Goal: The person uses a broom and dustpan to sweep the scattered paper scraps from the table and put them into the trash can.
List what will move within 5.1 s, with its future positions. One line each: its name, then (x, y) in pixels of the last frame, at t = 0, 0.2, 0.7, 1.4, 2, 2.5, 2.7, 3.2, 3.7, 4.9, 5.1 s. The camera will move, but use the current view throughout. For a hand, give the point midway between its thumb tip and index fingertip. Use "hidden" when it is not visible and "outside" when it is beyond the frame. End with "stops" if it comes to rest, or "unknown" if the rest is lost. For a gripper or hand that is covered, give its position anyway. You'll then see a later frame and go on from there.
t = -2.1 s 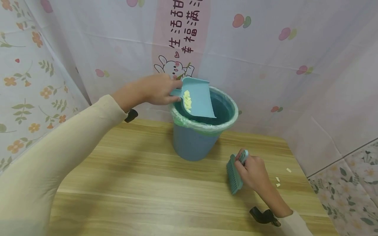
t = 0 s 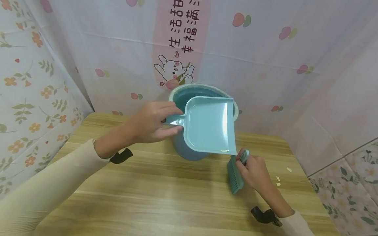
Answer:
light blue dustpan: (208, 125) (211, 142) (207, 172) (202, 179) stops
small teal hand broom: (236, 172) (237, 177) (237, 173) (238, 173) (241, 174) (243, 175) (243, 175) (247, 173) (288, 166) (264, 174) (254, 173)
left hand: (183, 123) (185, 138) (184, 165) (186, 175) (185, 178) stops
right hand: (240, 161) (240, 161) (240, 161) (242, 165) (246, 167) (248, 168) (247, 168) (253, 165) (292, 158) (263, 170) (255, 167)

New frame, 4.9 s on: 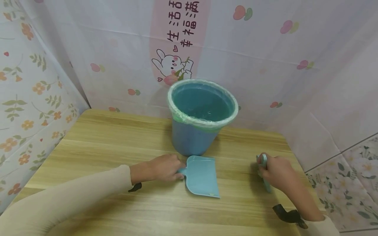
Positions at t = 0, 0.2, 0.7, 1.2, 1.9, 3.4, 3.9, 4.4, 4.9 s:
small teal hand broom: (263, 170) (253, 169) (250, 169) (245, 167) (240, 161) (205, 170) (219, 167) (229, 175) (217, 170)
few yellow paper scraps: hidden hidden (238, 172) (238, 170) (235, 170) (190, 177) stops
right hand: (262, 166) (255, 163) (252, 165) (251, 161) (243, 163) (208, 165) (226, 162) (229, 170) (217, 163)

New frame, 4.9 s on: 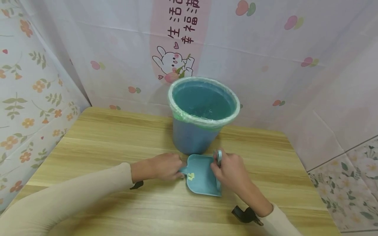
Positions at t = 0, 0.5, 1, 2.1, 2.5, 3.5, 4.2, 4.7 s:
light blue dustpan: (201, 174) (200, 176) (201, 175) (210, 172) (221, 167) (252, 140) (248, 112) (221, 92)
small teal hand broom: (218, 169) (208, 164) (221, 162) (243, 167) (246, 164) hidden (242, 166) (242, 166)
few yellow paper scraps: (191, 176) (191, 176) (191, 176) (198, 173) (207, 168) (231, 144) (230, 115) hidden
left hand: (182, 175) (183, 175) (182, 174) (190, 168) (196, 163) (215, 137) (213, 109) (193, 92)
right hand: (218, 162) (213, 157) (230, 155) (251, 157) (251, 158) unknown

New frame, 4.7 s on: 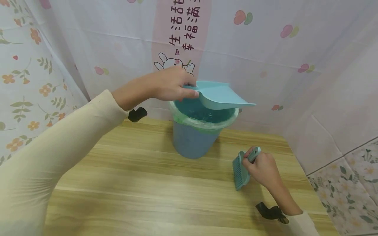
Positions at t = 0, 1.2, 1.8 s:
light blue dustpan: (220, 96) (194, 83) (196, 84)
left hand: (193, 96) (178, 81) (180, 77)

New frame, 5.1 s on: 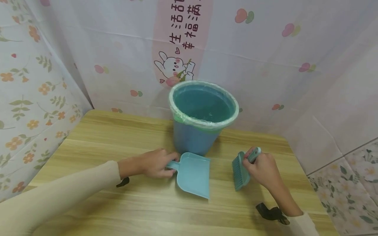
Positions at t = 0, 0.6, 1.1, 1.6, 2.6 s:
small teal hand broom: (241, 169) (241, 169) (241, 169) (232, 166) (202, 178)
right hand: (249, 160) (249, 160) (249, 160) (234, 166) (205, 192)

